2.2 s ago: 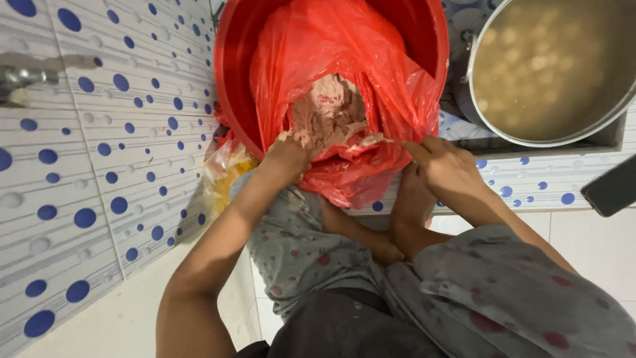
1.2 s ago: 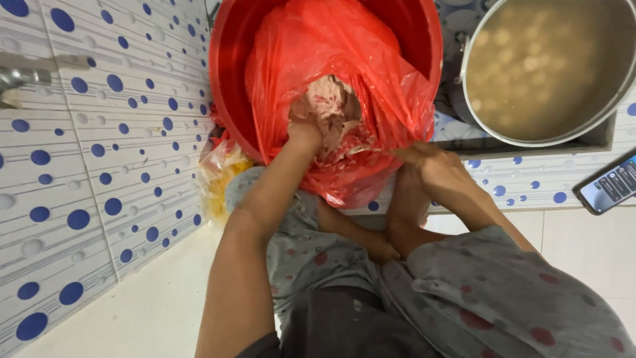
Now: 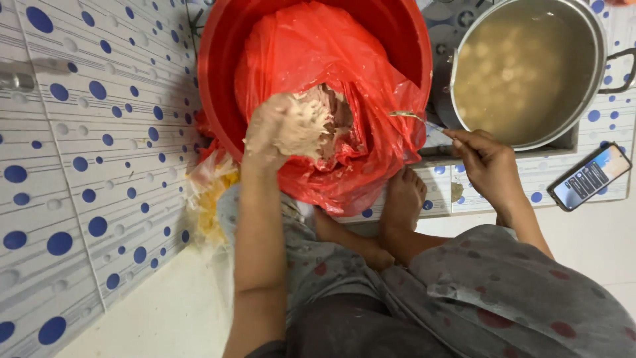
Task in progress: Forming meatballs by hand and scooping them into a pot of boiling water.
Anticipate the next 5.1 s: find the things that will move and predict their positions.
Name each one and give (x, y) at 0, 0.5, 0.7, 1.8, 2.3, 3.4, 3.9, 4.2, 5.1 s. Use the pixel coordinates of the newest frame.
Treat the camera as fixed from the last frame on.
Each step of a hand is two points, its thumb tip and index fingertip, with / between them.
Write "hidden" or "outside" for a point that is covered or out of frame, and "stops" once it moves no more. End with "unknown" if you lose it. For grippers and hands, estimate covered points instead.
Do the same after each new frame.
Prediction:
gold metal spoon: (405, 114) (393, 121) (458, 77) (473, 74) hidden (383, 81) (332, 71) (333, 78) (525, 59)
handful of pink meat paste: (301, 124) (305, 111) (303, 111) (311, 105) (302, 98) (313, 97) (321, 106) (325, 108) (318, 104)
pale pink meatball: hidden hidden hidden hidden hidden hidden (317, 89) (326, 90) (517, 56)
left hand: (279, 111)/(290, 105) (306, 89)/(308, 95) (302, 88)/(301, 86) (320, 85)/(316, 90) (321, 79)/(308, 71) (334, 82)/(330, 85) (351, 87)/(339, 96) (344, 93)/(339, 96) (330, 130)/(325, 111)
right hand: (455, 142)/(446, 133) (440, 146)/(431, 137) (491, 126)/(484, 128) (507, 119)/(501, 111) (381, 158)/(367, 158) (436, 116)/(427, 105) (395, 113)/(379, 104) (382, 118)/(368, 112) (536, 112)/(533, 101)

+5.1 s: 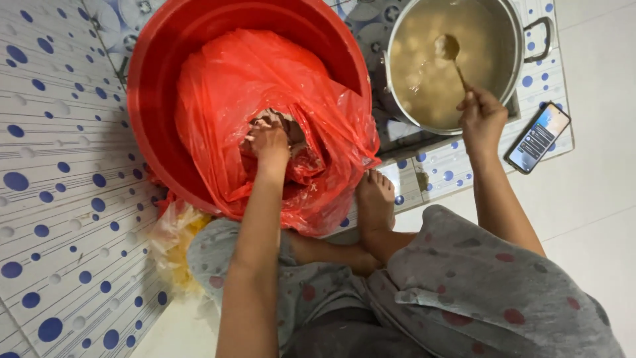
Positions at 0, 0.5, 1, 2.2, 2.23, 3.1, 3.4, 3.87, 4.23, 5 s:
gold metal spoon: (449, 49) (419, 88) (430, 73) (417, 70) (417, 71) (409, 66) (405, 69) (344, 77) (296, 94) (297, 115)
handful of pink meat paste: (268, 127) (280, 144) (268, 139) (257, 134) (259, 135) (265, 132) (269, 127) (260, 130) (262, 118) (274, 128)
pale pink meatball: hidden hidden hidden hidden hidden hidden hidden (258, 117) (266, 114) (294, 118)
left hand: (287, 150)/(277, 132) (294, 132)/(289, 145) (284, 126)/(268, 127) (279, 126)/(265, 120) (280, 129)/(265, 120) (275, 122)/(266, 120) (286, 115)/(278, 110) (289, 119)/(264, 131) (296, 115)/(277, 104) (296, 118)/(292, 116)
right hand: (471, 95)/(466, 86) (455, 113)/(449, 110) (460, 99)/(455, 97) (454, 108)/(447, 103) (454, 108)/(448, 103) (442, 111)/(438, 104) (438, 115)/(433, 106) (394, 116)/(387, 109) (356, 127)/(342, 119) (347, 140)/(337, 138)

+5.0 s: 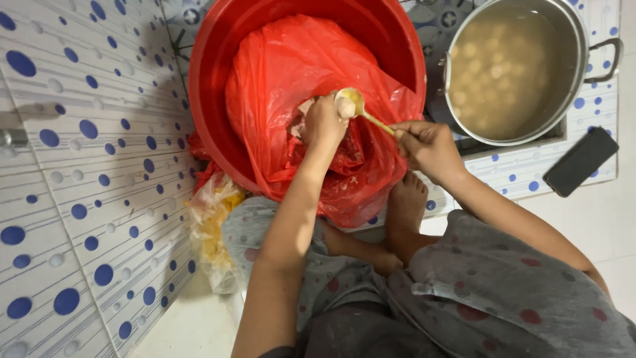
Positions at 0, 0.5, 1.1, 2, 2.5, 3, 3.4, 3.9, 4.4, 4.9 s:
gold metal spoon: (354, 103) (490, 74) (511, 60) (493, 70) (486, 70) (483, 70) (477, 68) (466, 67) (354, 83) (345, 99)
handful of pink meat paste: (320, 115) (314, 113) (322, 118) (322, 122) (329, 123) (330, 119) (329, 115) (323, 112) (334, 117) (330, 126)
pale pink meatball: (345, 107) (483, 76) (499, 100) hidden hidden hidden hidden hidden hidden hidden
pale pink meatball: hidden hidden hidden hidden (321, 121) (326, 114) (326, 112) (327, 109) (332, 106) (336, 108)
left hand: (344, 109)/(340, 106) (331, 127)/(321, 112) (334, 119)/(324, 131) (313, 104)/(320, 102) (351, 116)/(338, 113) (350, 116)/(340, 107) (339, 101)/(341, 107) (356, 110)/(335, 110) (359, 108)/(345, 100) (342, 113)/(337, 112)
right hand: (400, 135)/(390, 132) (517, 112)/(511, 106) (526, 110)/(521, 101) (515, 111)/(509, 104) (509, 109)/(503, 104) (506, 109)/(499, 103) (503, 108)/(497, 102) (494, 108)/(488, 101) (423, 128)/(406, 113) (396, 138)/(383, 126)

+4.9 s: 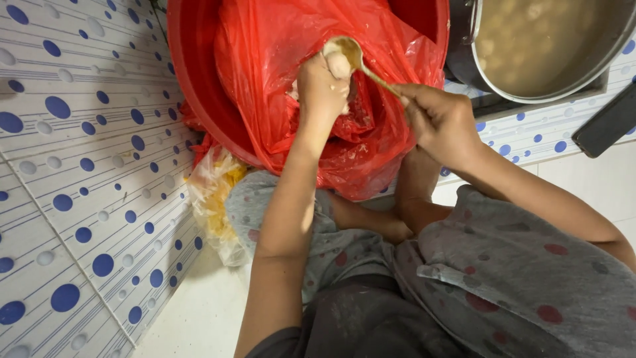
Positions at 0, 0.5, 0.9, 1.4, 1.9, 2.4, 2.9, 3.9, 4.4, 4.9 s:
gold metal spoon: (349, 55) (405, 67) (526, 16) (375, 99) (382, 97) (423, 65) (421, 62) (385, 50) (364, 68) (521, 34)
handful of pink meat paste: (332, 87) (336, 66) (337, 65) (348, 91) (333, 74) (340, 75) (335, 77) (343, 85) (339, 89) (332, 68)
pale pink meatball: (339, 66) (400, 64) (514, 21) (518, 14) (518, 14) (518, 14) (518, 14) (518, 14) (518, 14) hidden
pale pink meatball: hidden hidden hidden hidden hidden hidden hidden (342, 76) (352, 76) (514, 37)
left hand: (346, 71)/(340, 70) (364, 70)/(351, 41) (359, 66)/(355, 61) (329, 46)/(346, 41) (352, 53)/(337, 58) (347, 62)/(345, 69) (373, 70)/(352, 73) (373, 72)/(360, 65) (359, 77)/(353, 79) (351, 62)/(346, 61)
right hand: (410, 102)/(394, 87) (461, 110)/(447, 102) (552, 68)/(548, 55) (430, 124)/(424, 125) (433, 126)/(422, 118) (474, 107)/(463, 97) (472, 105)/(462, 95) (453, 105)/(437, 89) (420, 114)/(404, 104) (539, 90)/(536, 81)

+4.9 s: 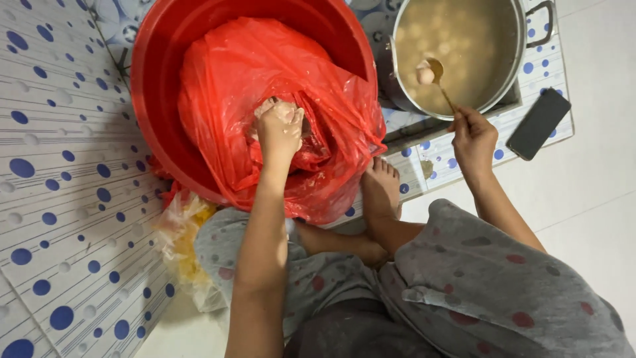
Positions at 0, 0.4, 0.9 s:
gold metal spoon: (432, 73) (359, 106) (335, 135)
handful of pink meat paste: (282, 114) (294, 123) (314, 120)
pale pink meatball: (425, 76) (430, 60) hidden
left hand: (298, 108)/(294, 108) (317, 115)/(297, 118) (331, 115)/(324, 112)
right hand: (457, 114)/(453, 107) (410, 133)/(403, 130) (377, 146)/(367, 145)

